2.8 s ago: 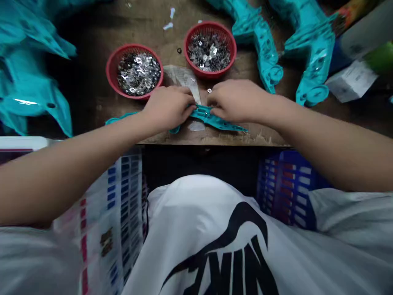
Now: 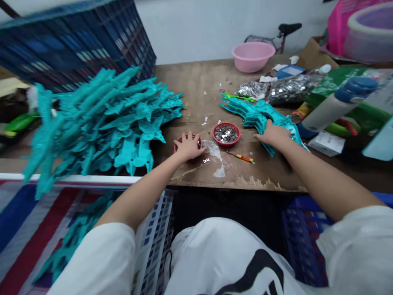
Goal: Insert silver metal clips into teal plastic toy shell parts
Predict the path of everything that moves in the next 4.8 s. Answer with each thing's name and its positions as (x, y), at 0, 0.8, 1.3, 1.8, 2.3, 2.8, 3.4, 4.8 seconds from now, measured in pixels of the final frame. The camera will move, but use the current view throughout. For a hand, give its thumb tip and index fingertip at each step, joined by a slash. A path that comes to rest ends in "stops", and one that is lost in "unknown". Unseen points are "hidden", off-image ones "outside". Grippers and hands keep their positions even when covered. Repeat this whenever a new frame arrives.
teal plastic toy shell: hidden hidden (52, 139) (35, 104) (161, 100) (213, 162) (223, 170) (222, 169)
red basket of silver clips: (189, 147) (199, 155) stops
left hand: (206, 148)/(198, 136) (78, 93)/(60, 87) (83, 122)/(56, 134) (54, 115)/(36, 118) (165, 138)/(178, 143) (189, 168)/(204, 171) (212, 177)/(220, 174) (204, 160)/(206, 159)
right hand: (253, 135)/(268, 120) (244, 132)/(246, 125) (271, 104)/(266, 99) (281, 92)/(274, 90) (257, 112)/(252, 103) (236, 160)/(229, 150) (237, 165)/(241, 161) (245, 157)/(239, 159)

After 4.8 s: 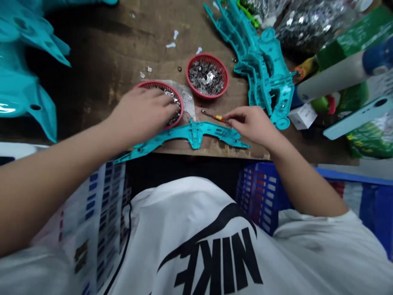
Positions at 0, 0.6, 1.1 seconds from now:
left hand: (169, 117)/(173, 114) (160, 99)/(158, 103) unknown
right hand: (227, 122)/(218, 122) (222, 135)/(221, 133) (222, 130)/(219, 130)

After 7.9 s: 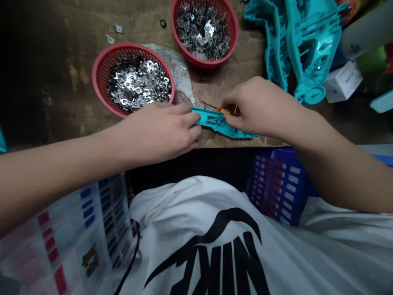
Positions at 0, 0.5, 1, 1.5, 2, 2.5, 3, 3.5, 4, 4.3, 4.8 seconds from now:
teal plastic toy shell: (192, 120) (182, 126) (181, 124) (187, 120) (187, 119) (188, 118) (186, 117) (186, 117) stops
small orange and yellow screwdriver: (222, 111) (221, 102) (226, 103) (222, 117) (220, 118) (223, 115) (222, 115) (223, 114) (223, 114) (226, 114) (226, 112)
left hand: (196, 139)/(195, 135) (196, 115)/(209, 112) (187, 100)/(187, 91) (197, 134)/(211, 113) (195, 130)/(209, 108) (196, 126)/(204, 120) (199, 126)/(197, 127) (198, 128)/(199, 127) (199, 128)/(210, 125) (200, 129)/(215, 125) (199, 131)/(219, 122)
right hand: (228, 114)/(225, 116) (216, 109)/(208, 106) (235, 109)/(224, 109) (222, 120)/(221, 116) (226, 120)/(221, 116) (225, 121)/(219, 117) (221, 122)/(217, 117) (223, 121)/(219, 115) (229, 115)/(222, 116) (232, 116)/(225, 121) (227, 116)/(224, 117)

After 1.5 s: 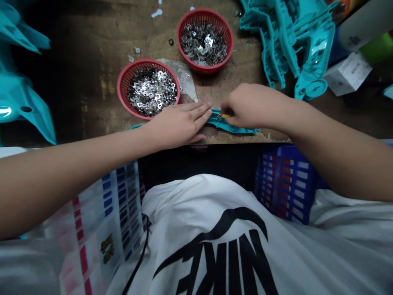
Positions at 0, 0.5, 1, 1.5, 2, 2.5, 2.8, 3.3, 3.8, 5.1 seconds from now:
small orange and yellow screwdriver: (223, 116) (222, 116) (224, 113) (223, 114) (224, 112) (224, 112) (226, 111) (226, 109) (220, 94) (217, 107)
left hand: (201, 132)/(213, 112) (199, 129)/(211, 108) (199, 124)/(207, 118) (202, 124)/(201, 126) (201, 125)/(202, 126) (202, 125)/(213, 123) (203, 126)/(217, 122) (202, 128)/(220, 119) (204, 127)/(223, 119) (200, 140)/(212, 128)
right hand: (224, 117)/(224, 115) (227, 117)/(223, 115) (226, 118)/(221, 115) (223, 119)/(220, 116) (224, 118)/(221, 114) (230, 112)/(224, 114) (232, 113)/(226, 117) (228, 113)/(225, 115) (224, 105)/(209, 105) (211, 113)/(210, 114)

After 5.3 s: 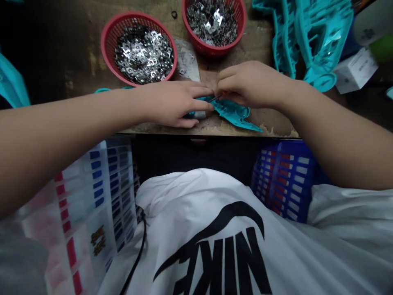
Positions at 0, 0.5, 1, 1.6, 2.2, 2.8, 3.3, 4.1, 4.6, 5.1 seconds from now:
teal plastic toy shell: (190, 103) (192, 104) (193, 104) (193, 99) stops
small orange and yellow screwdriver: (218, 97) (217, 100) (217, 102) (230, 72) hidden hidden hidden (226, 77) (226, 67) (242, 62)
left hand: (199, 125)/(211, 114) (199, 127)/(212, 115) (199, 127)/(210, 116) (201, 117)/(212, 104) (199, 108)/(205, 94) (196, 106)/(217, 86) (198, 102)/(211, 80) (199, 104)/(214, 92) (198, 104)/(213, 89) (198, 103)/(210, 93)
right hand: (218, 97)/(214, 102) (217, 95)/(214, 100) (218, 93)/(213, 102) (223, 83)/(213, 82) (226, 92)/(224, 96) (234, 85)/(225, 88) (227, 87)/(226, 86) (221, 68)/(211, 53) (225, 68)/(214, 59) (229, 91)/(221, 93)

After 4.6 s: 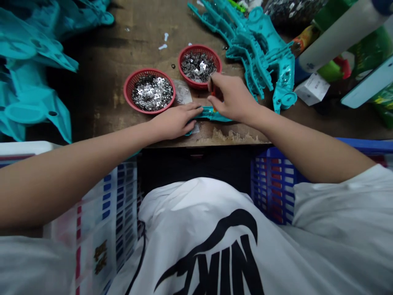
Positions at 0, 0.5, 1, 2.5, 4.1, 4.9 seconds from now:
teal plastic toy shell: (192, 116) (192, 117) (192, 117) (197, 119) (200, 128) hidden
teal plastic toy shell: hidden hidden hidden hidden outside (202, 119)
small orange and yellow screwdriver: (213, 94) (225, 89) (217, 91) stops
left hand: (193, 122)/(204, 110) (193, 121)/(202, 113) (194, 133)/(200, 113) unknown
right hand: (209, 95)/(202, 90) (217, 110)/(211, 112) (218, 114)/(207, 113) (221, 121)/(209, 107) (209, 103)/(198, 14) (229, 129)/(227, 116)

